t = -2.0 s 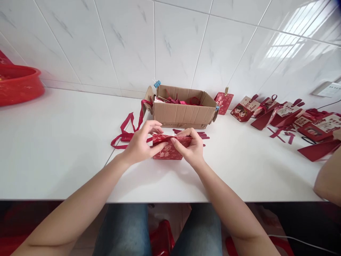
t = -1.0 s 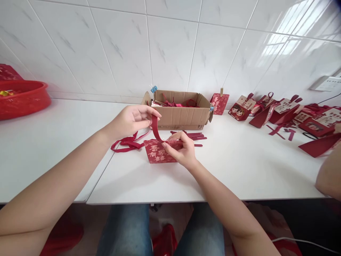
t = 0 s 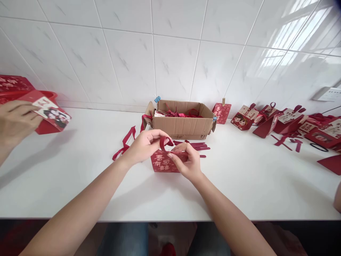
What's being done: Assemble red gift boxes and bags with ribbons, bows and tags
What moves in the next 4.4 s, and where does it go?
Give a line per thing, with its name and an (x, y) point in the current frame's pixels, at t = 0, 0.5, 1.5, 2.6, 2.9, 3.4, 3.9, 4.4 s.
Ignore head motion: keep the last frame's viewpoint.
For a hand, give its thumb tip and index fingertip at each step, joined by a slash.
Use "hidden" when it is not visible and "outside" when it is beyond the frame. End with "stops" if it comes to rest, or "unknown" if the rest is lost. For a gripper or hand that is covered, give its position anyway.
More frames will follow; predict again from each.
red handle strap: (163, 142) (162, 145) (158, 155) (159, 151) (159, 152) (159, 153) (161, 149) (168, 143)
left hand: (169, 140)/(171, 143) (167, 144)/(168, 146) (164, 157)/(164, 152) (163, 159)/(165, 150) (166, 162)/(167, 148) (168, 160)/(168, 144) (166, 153)/(166, 150) (171, 144)/(169, 142)
right hand: (170, 154)/(176, 155) (171, 154)/(177, 154) (168, 161)/(172, 164) (169, 160)/(169, 164) (170, 160)/(168, 166) (169, 159)/(172, 158) (171, 157)/(169, 157) (172, 153)/(175, 153)

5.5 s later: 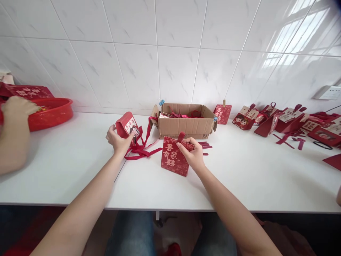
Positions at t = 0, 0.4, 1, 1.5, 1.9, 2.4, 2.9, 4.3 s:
red gift box with gold characters: (175, 156) (178, 158) (248, 141) (246, 138) stops
red gift box with cartoon couple: (127, 128) (126, 128) (141, 135) (169, 152) (178, 149) (183, 150) (204, 168) (194, 163)
left hand: (134, 132)/(115, 126) (128, 132)/(119, 129) (135, 135)/(132, 128) (165, 146)/(164, 138) (172, 136)/(172, 131) (176, 132)/(175, 135) (167, 109)/(167, 109) (173, 107)/(173, 106)
right hand: (177, 144)/(181, 145) (186, 169)/(189, 154) (241, 151)/(261, 149) (174, 148)/(181, 127) (181, 145)/(189, 130) (188, 140)/(191, 141) (207, 137)/(202, 141) (198, 139)/(198, 142)

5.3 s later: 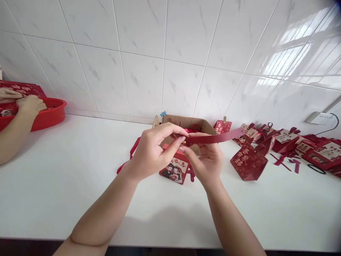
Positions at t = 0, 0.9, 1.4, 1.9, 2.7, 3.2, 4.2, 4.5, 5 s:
red handle strap: (213, 138) (216, 179) (215, 146) (183, 152) (188, 166) (187, 155) (187, 175) (178, 165) (181, 192)
left hand: (183, 138)/(188, 136) (185, 154)/(190, 154) (181, 149)/(184, 153) (183, 151)/(186, 158) (186, 162)/(186, 166) (184, 149)/(186, 153) (190, 145)/(186, 149) (188, 147)/(185, 148) (182, 170)/(179, 174)
right hand: (181, 147)/(188, 134) (193, 157)/(195, 156) (188, 154)/(193, 142) (198, 164)/(193, 138) (186, 172)/(187, 169) (189, 154)/(188, 154) (192, 149)/(191, 144) (189, 149)/(189, 146) (181, 172)/(182, 171)

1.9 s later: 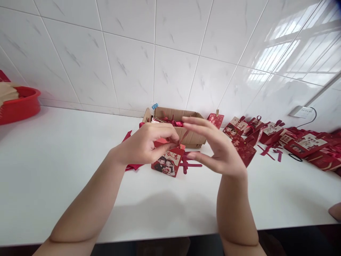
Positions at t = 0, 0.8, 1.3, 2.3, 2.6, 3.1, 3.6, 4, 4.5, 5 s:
red gift box with cartoon couple: (167, 160) (167, 160) (167, 160) (167, 160) (167, 160) (167, 160) (166, 158) (167, 168) stops
red handle strap: (174, 144) (179, 159) (179, 148) (177, 169) (169, 158) (171, 186) (171, 165) (169, 171) (166, 171) (163, 170)
left hand: (174, 144)/(177, 151) (177, 155)/(177, 159) (175, 142)/(177, 146) (181, 136)/(177, 141) (180, 140)/(176, 141) (173, 163)/(170, 168) (162, 149)/(155, 133) (165, 157)/(165, 154) (167, 157)/(166, 155) (166, 156)/(164, 156)
right hand: (189, 156)/(184, 128) (177, 166)/(178, 162) (180, 147)/(179, 147) (183, 141)/(182, 136) (180, 141)/(181, 138) (172, 166)/(173, 165) (178, 158)/(178, 157) (175, 160)/(174, 161) stops

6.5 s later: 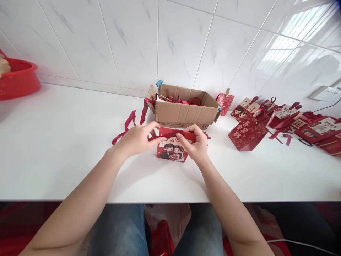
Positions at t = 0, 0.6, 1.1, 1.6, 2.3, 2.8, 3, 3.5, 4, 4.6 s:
red gift box with cartoon couple: (173, 146) (167, 159) (167, 157) (167, 155) (168, 154) (170, 149) (171, 146) (173, 143) stops
red handle strap: (162, 136) (155, 136) (160, 140) (162, 138) (162, 138) (161, 142) (161, 147) (162, 145) (163, 147) (162, 142)
left hand: (163, 140)/(161, 131) (157, 127)/(154, 111) (170, 140)/(172, 136) (169, 138)/(173, 140) (168, 136)/(171, 139) (165, 142)/(171, 143) (161, 147)/(171, 146) (171, 149)/(170, 147) (172, 149)/(170, 147) (173, 148)/(165, 139)
right hand: (178, 135)/(185, 135) (170, 152)/(176, 151) (171, 152)/(177, 150) (173, 149)/(177, 149) (174, 150)/(177, 149) (175, 150)/(179, 149) (177, 146)/(179, 151) (176, 147)/(176, 144) (177, 148)/(170, 145) (178, 145)/(169, 146)

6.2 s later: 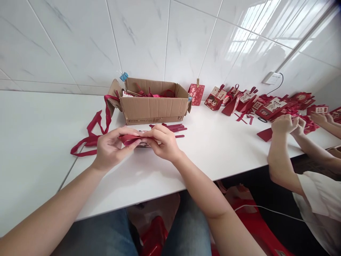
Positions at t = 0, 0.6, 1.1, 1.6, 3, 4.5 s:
red gift box with cartoon couple: (140, 139) (138, 141) (140, 142) (148, 145) (148, 148) (136, 130)
red handle strap: (128, 139) (127, 137) (130, 143) (143, 144) (159, 122) (156, 152)
left hand: (139, 143)/(138, 137) (139, 140)/(137, 132) (137, 142)/(136, 141) (147, 145)/(147, 144) (126, 127)/(143, 136) (133, 138)/(123, 125)
right hand: (144, 137)/(140, 137) (144, 142)/(142, 140) (143, 142)/(143, 142) (143, 146)/(146, 144) (155, 127)/(158, 128) (150, 141)/(148, 147)

